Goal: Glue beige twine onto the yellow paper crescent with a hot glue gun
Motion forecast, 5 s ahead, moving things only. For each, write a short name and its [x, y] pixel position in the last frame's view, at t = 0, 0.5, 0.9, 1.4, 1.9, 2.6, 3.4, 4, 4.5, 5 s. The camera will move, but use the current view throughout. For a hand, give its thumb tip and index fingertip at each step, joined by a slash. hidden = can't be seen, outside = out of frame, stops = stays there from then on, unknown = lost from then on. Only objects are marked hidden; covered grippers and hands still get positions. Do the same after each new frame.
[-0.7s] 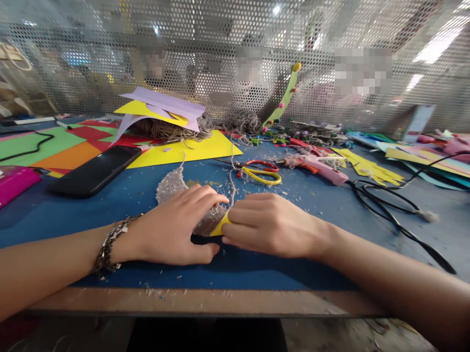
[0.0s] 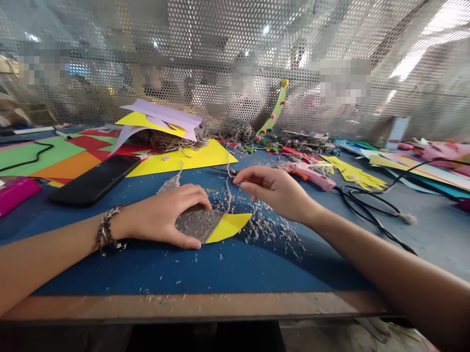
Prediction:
yellow paper crescent wrapped in twine: [198, 224] [197, 203] [201, 205] [216, 211] [213, 204] [220, 218] [219, 218] [219, 219] [222, 216] [214, 207]
pink hot glue gun: [305, 172] [305, 172] [305, 172] [305, 172] [305, 172] [305, 172] [306, 170] [306, 169] [304, 153] [273, 150]
beige twine strand: [228, 190] [232, 176] [232, 180] [229, 194] [231, 197] [243, 194] [240, 193] [237, 189] [237, 191] [226, 191]
left hand: [201, 245]/[210, 211] [208, 222]/[204, 188] [206, 215]/[208, 194] [204, 215]/[211, 215] [208, 219]/[213, 223] [231, 212]/[231, 216] [234, 202]/[227, 206] [235, 206]/[227, 218] [230, 224]/[215, 224] [205, 216]/[212, 227]
right hand: [240, 184]/[235, 184] [250, 177]/[243, 178] [251, 189]/[251, 199] [251, 197]/[247, 202] [246, 205]/[244, 211] [247, 207]/[246, 213] [282, 164]/[276, 167] [304, 177]/[306, 173] [309, 162]/[309, 166] [274, 170]/[288, 164]

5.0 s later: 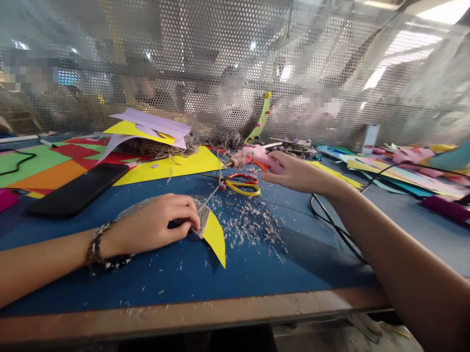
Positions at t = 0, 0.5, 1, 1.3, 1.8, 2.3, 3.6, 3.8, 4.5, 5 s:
yellow paper crescent wrapped in twine: [200, 212] [193, 205] [192, 203] stops
pink hot glue gun: [256, 156] [232, 183] [228, 194] [227, 192] [229, 188] [231, 186] [233, 184] [233, 182] [235, 180] [236, 178]
beige twine strand: [211, 197] [204, 204] [197, 238] [197, 239] [196, 239] [196, 239] [200, 209] stops
left hand: [190, 221]/[197, 233] [181, 232]/[197, 233] [181, 232]/[199, 232] [181, 234]/[199, 234] [183, 231]/[198, 232] stops
right hand: [257, 176]/[271, 169] [240, 202]/[239, 180] [239, 208]/[234, 187] [241, 203]/[235, 188] [244, 196]/[236, 183] [245, 193]/[238, 180] [246, 192]/[241, 179] [248, 191]/[241, 180] [249, 188]/[243, 178] [251, 186]/[246, 176]

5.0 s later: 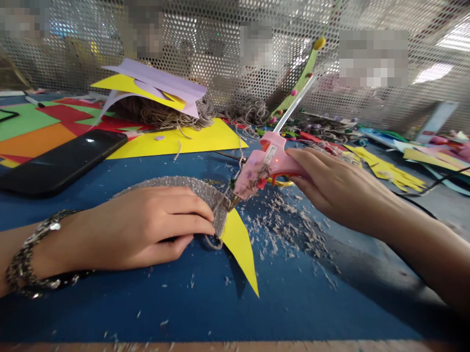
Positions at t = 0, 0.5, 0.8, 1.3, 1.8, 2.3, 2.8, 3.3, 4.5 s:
pink hot glue gun: [268, 161] [270, 159] [270, 159] [271, 157] [273, 155] [273, 155] [273, 156] [273, 157] [305, 136]
beige twine strand: [221, 200] [221, 200] [222, 199] [222, 199] [222, 198] [222, 198] [223, 198] [223, 198] [229, 188]
right hand: [291, 175]/[283, 160] [290, 179]/[287, 158] [293, 175]/[283, 157] [293, 174]/[285, 158] [295, 172]/[287, 156] [288, 180]/[289, 153] [289, 180]/[290, 152] [297, 172]/[290, 151] [305, 159]/[317, 150]

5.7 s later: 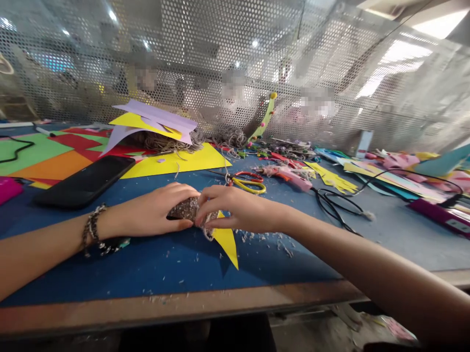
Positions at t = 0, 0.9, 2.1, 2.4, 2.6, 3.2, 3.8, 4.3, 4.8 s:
yellow paper crescent wrapped in twine: [187, 208] [197, 201] [210, 214] [209, 214] [210, 214] [210, 215] [206, 218] [203, 201] [202, 201]
beige twine strand: [208, 231] [210, 216] [222, 210] stops
left hand: [190, 224]/[200, 208] [193, 244]/[212, 244] [204, 231]/[203, 223] [206, 229]/[200, 224] [206, 228]/[202, 224] [205, 228]/[203, 222] [206, 228]/[210, 224] [197, 237]/[215, 228] [192, 241]/[214, 237]
right hand: [205, 228]/[198, 228] [214, 214]/[211, 218] [224, 206]/[225, 209] stops

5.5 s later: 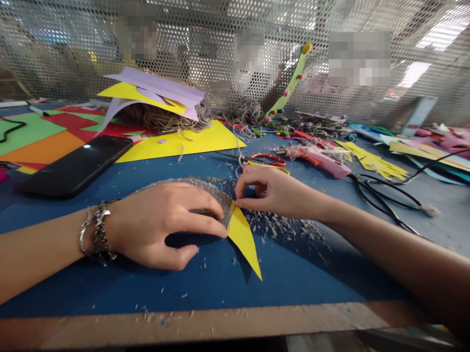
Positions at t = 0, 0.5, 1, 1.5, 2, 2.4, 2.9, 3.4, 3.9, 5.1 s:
yellow paper crescent wrapped in twine: [211, 193] [211, 193] [210, 192] [209, 192] [210, 192] [211, 194] [205, 204] [196, 201] [196, 201] [227, 192]
beige twine strand: [234, 202] [232, 203] [231, 201] [231, 198] [231, 197] [231, 197] [235, 186] [241, 172] [241, 172] [266, 169]
left hand: [194, 244]/[227, 237] [192, 245]/[230, 234] [194, 240]/[229, 237] [192, 239]/[227, 239] [196, 240]/[228, 239] [202, 239]/[217, 239] [222, 195]/[202, 192] [211, 173]/[209, 177] [210, 181]/[213, 173] [229, 192]/[231, 195]
right hand: [237, 201]/[241, 202] [235, 202]/[238, 201] [231, 199]/[236, 200] [230, 195]/[236, 197] [231, 195]/[237, 196] [231, 195]/[237, 193] [238, 183]/[230, 181] [261, 170]/[262, 178] [261, 172]/[261, 174] [280, 146]/[295, 174]

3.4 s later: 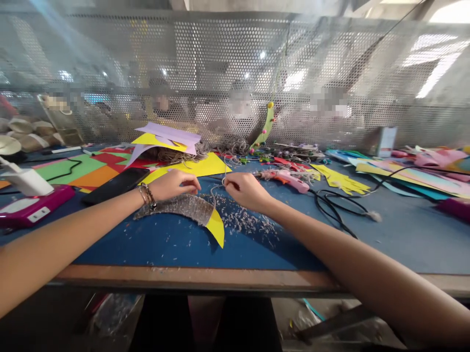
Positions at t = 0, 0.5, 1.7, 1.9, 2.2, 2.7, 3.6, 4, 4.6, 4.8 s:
yellow paper crescent wrapped in twine: [189, 206] [189, 206] [202, 195] [202, 215] [206, 213] [212, 213] [217, 214] [219, 215] [215, 216] [215, 216]
beige twine strand: [217, 187] [218, 187] [227, 183] [225, 187] stops
left hand: [198, 188]/[198, 192] [198, 193]/[201, 189] [204, 196]/[206, 199] [196, 221]/[202, 217] [212, 229]/[217, 197] [222, 224]/[225, 201] [222, 222]/[224, 207] [222, 221]/[224, 208] [220, 223]/[224, 208] [218, 223]/[224, 208]
right hand: [231, 185]/[231, 191] [231, 187]/[231, 188] [233, 170]/[244, 185] [229, 179]/[239, 189] [229, 195]/[226, 197] [234, 201]/[237, 203] [233, 215]/[235, 212] stops

